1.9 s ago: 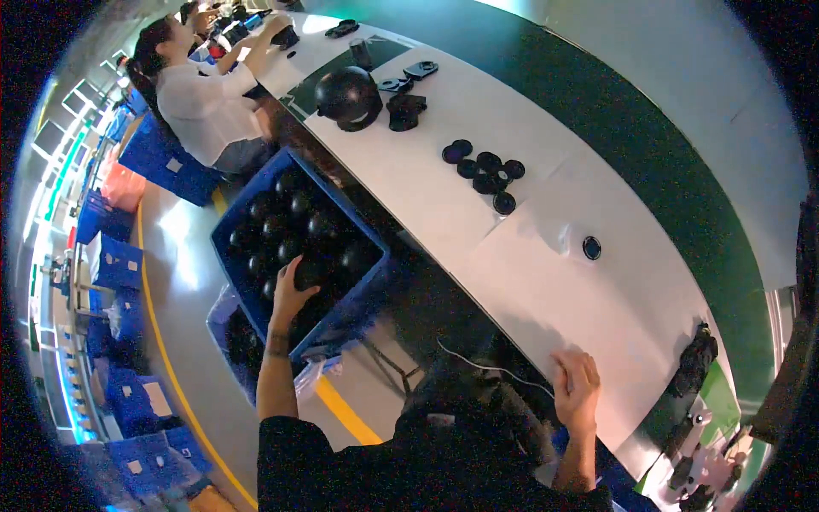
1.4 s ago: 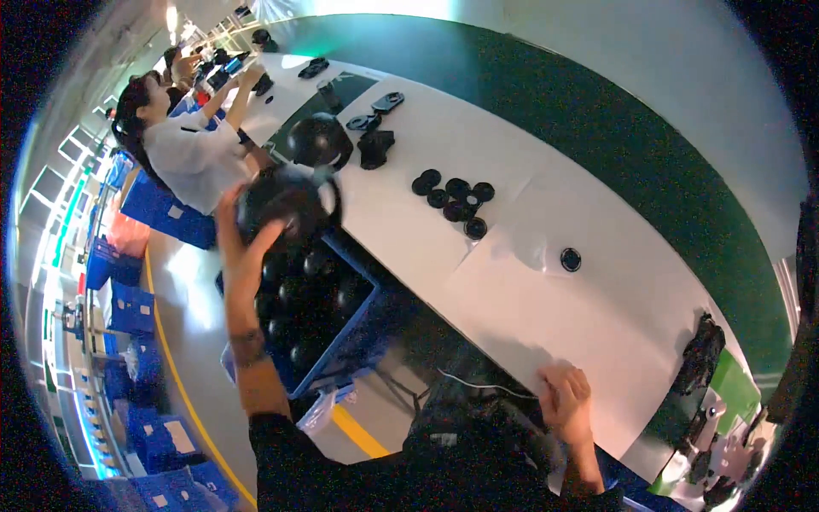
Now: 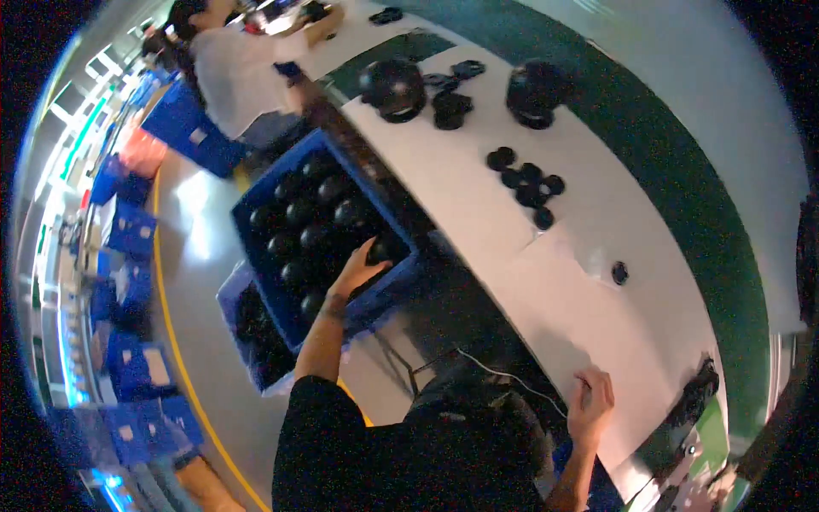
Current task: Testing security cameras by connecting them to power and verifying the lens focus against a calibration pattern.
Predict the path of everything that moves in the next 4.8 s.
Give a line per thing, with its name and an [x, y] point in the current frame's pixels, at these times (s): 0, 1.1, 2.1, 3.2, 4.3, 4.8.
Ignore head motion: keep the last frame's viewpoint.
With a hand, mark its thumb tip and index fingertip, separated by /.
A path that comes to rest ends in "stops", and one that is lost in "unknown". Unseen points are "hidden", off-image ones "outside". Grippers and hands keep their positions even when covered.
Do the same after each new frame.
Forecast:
black spherical camera unit: [381, 251] [581, 123] [584, 129] stops
black spherical camera unit: [314, 306] hidden [310, 298] [637, 184] [629, 184] [629, 184]
white power cable: [509, 376] [534, 384] [510, 376] [538, 390] [518, 384] [508, 377]
left hand: [387, 265]/[373, 235] [585, 121]/[568, 80] [319, 298]/[300, 275] [656, 173]/[619, 120] [359, 214]/[343, 207] [303, 292]/[281, 273]

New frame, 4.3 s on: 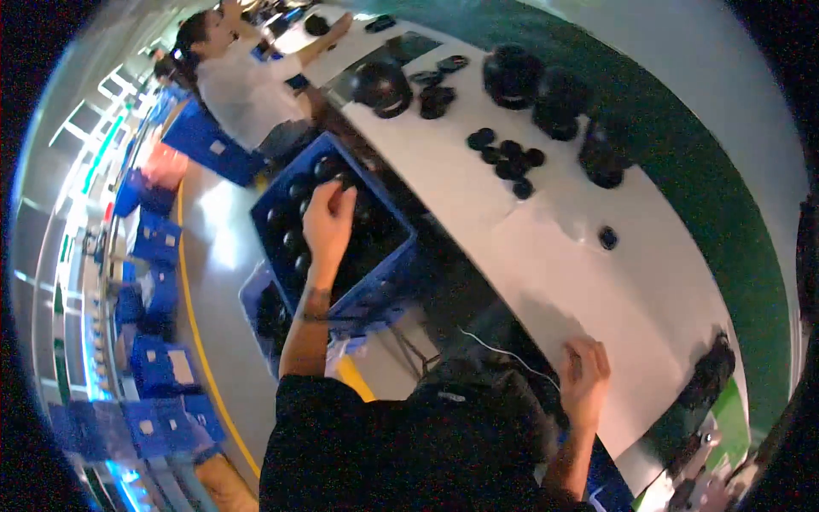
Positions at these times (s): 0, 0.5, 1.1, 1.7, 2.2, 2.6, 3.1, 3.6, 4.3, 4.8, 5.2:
black spherical camera unit: [303, 264] [307, 268] [315, 269] [389, 148] [426, 115] stops
black spherical camera unit: [328, 232] [328, 232] [328, 232] [331, 233] [334, 233] [336, 233] [337, 241] [387, 197] [460, 157] stops
left hand: [354, 196]/[340, 191] [317, 282]/[296, 264] [325, 283]/[308, 259] [392, 151]/[363, 115] [392, 137]/[361, 119] [342, 239]/[325, 215] [347, 253]/[328, 234] [384, 206]/[357, 161] [341, 207]/[319, 197] [306, 255]/[287, 236] [307, 249]/[283, 233]
right hand: [567, 359]/[569, 350] [581, 352]/[581, 346] [578, 351]/[579, 347] [572, 356]/[576, 348] [570, 356]/[574, 347] [578, 352]/[580, 346] [577, 353]/[579, 347] [570, 356]/[574, 347] [578, 351]/[578, 344] [581, 354]/[583, 346] [568, 355]/[575, 343]

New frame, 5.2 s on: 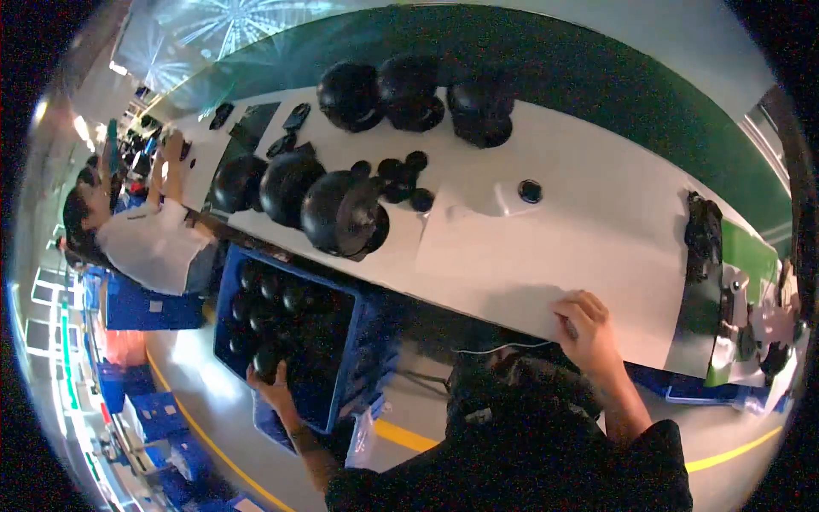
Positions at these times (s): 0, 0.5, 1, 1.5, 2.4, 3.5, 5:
black spherical camera unit: [266, 362] [577, 141] [557, 132] [553, 124] stops
black spherical camera unit: [297, 297] hidden hidden hidden [292, 312] [408, 239] [408, 239]
black spherical camera unit: [261, 320] [261, 320] [261, 320] [261, 320] [261, 320] [261, 320] [261, 368]
white power cable: [504, 347] [526, 352] [519, 355] [498, 353] [508, 354] [509, 352] [514, 354]
left hand: [279, 363]/[251, 360] [580, 154]/[545, 82] [601, 128]/[554, 76] [300, 299]/[284, 298] [298, 313]/[280, 315] [381, 288]/[324, 280] [265, 376]/[240, 371]
right hand: [558, 320]/[558, 307] [553, 324]/[557, 313] [553, 327]/[555, 316] [562, 312]/[559, 301] [559, 314]/[558, 306] [557, 322]/[555, 311] [550, 335]/[553, 329]

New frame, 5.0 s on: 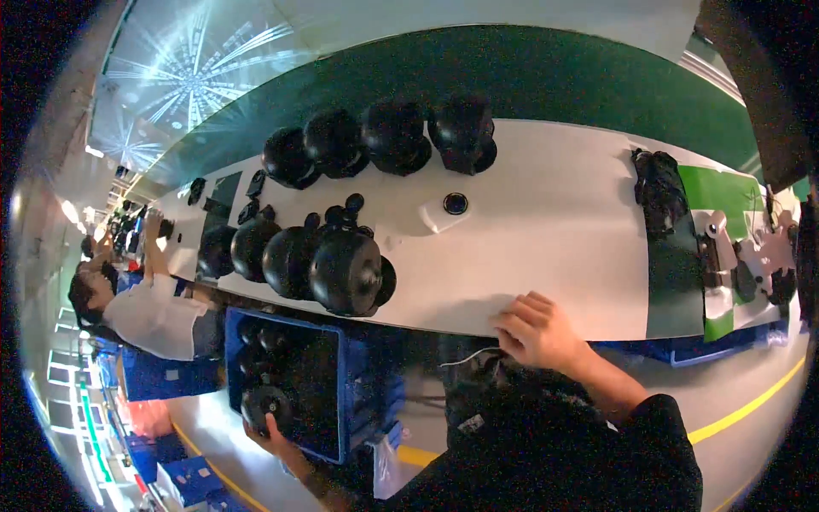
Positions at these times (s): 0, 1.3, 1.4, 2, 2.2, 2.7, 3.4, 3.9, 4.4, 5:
black spherical camera unit: [266, 408] [426, 252] [429, 261] stops
black spherical camera unit: [267, 341] [267, 341] [267, 341] [274, 339] [273, 332] [280, 343] [333, 419] [542, 362] [554, 324] [580, 296]
white power cable: [470, 357] hidden hidden [432, 381] [442, 377] [447, 377] [441, 383] [563, 269] [571, 249] [572, 223]
left hand: [269, 414]/[248, 413] [450, 283]/[376, 249] [448, 289]/[373, 255] [283, 343]/[265, 352] [282, 326]/[260, 342] [288, 337]/[264, 349] [368, 448]/[286, 410] [541, 442]/[535, 318] [536, 319]/[552, 274] [580, 367]/[553, 238]
right hand: [504, 332]/[502, 326] [478, 369]/[472, 361] [482, 371]/[474, 362] [467, 392]/[445, 374] [463, 394]/[455, 376] [450, 385]/[455, 374] [481, 399]/[470, 399] [578, 416]/[566, 283] [567, 381]/[565, 274] [578, 331]/[573, 287]

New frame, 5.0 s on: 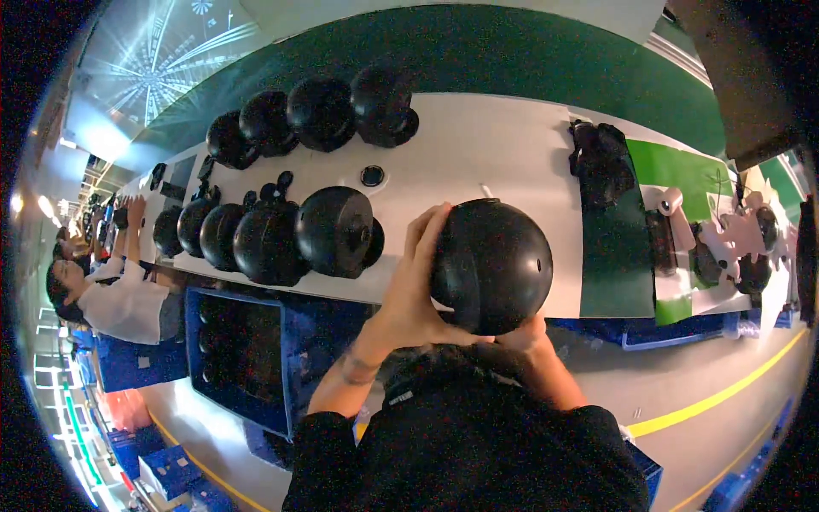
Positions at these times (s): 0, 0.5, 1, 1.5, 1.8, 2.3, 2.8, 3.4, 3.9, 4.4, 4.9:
black spherical camera unit: [490, 266] [514, 287] [501, 248] [457, 224] [464, 224] [469, 229] [474, 233] [476, 232] [487, 239] [528, 217] [523, 214]
white power cable: [488, 192] [549, 187] [583, 186] [642, 221] [621, 244] [593, 265] [598, 261] [603, 277] [588, 286] [595, 279] [569, 258]
left hand: [486, 343]/[442, 202] [490, 352]/[520, 225] [481, 268]/[483, 199] [431, 220]/[456, 196] [409, 211]/[452, 192] unknown
right hand: [491, 304]/[493, 260] [563, 339]/[561, 217] [609, 240]/[598, 207] [671, 271]/[661, 260] [637, 284]/[625, 277] [570, 259]/[568, 249] [577, 262]/[578, 251] [585, 269]/[580, 262] [543, 268]/[556, 256] [544, 269]/[578, 222] [516, 277]/[557, 190]

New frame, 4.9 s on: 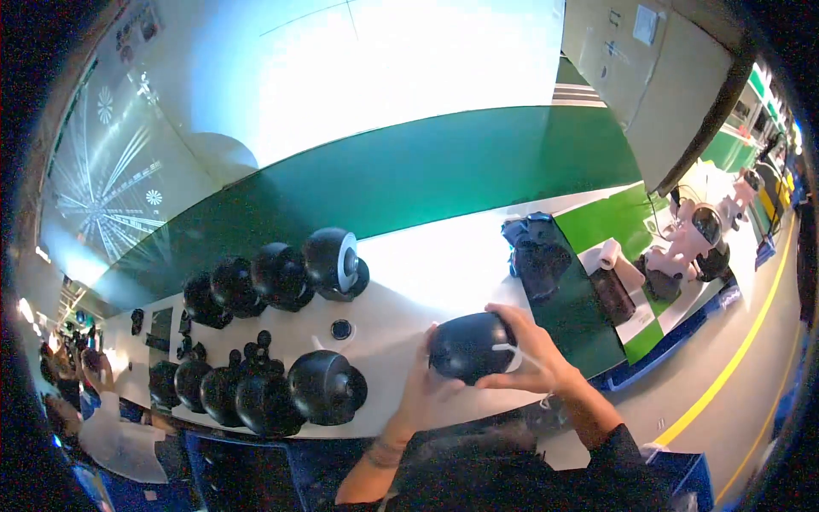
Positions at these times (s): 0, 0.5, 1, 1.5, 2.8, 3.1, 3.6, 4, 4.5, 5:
black spherical camera unit: [471, 348] [464, 341] [465, 339] [464, 332] [470, 325] [474, 329] [467, 326] [466, 328] [459, 330] [460, 343]
white power cable: [525, 357] [488, 398] [492, 385] [491, 386] [512, 374] [522, 376] [501, 379] [493, 379] [470, 394] [470, 413]
white holder with calibration disc: [339, 332] [339, 332] [339, 332] [339, 332] [380, 343] [424, 356] [441, 350] hidden hidden hidden
left hand: [459, 375]/[434, 325] [460, 379]/[440, 338] [453, 373]/[437, 347] [448, 424]/[426, 376] [366, 379]/[357, 325] [431, 377]/[416, 349] [471, 353]/[437, 304] [463, 340]/[440, 312] [450, 346]/[439, 316] [438, 359]/[433, 332]
right hand: [484, 387]/[499, 304] [475, 376]/[476, 320] [470, 375]/[477, 304] [472, 365]/[482, 304] [473, 361]/[497, 292] [482, 370]/[498, 297] [482, 358]/[481, 301] [488, 337]/[483, 290] [463, 306]/[454, 294] [465, 318]/[448, 306]

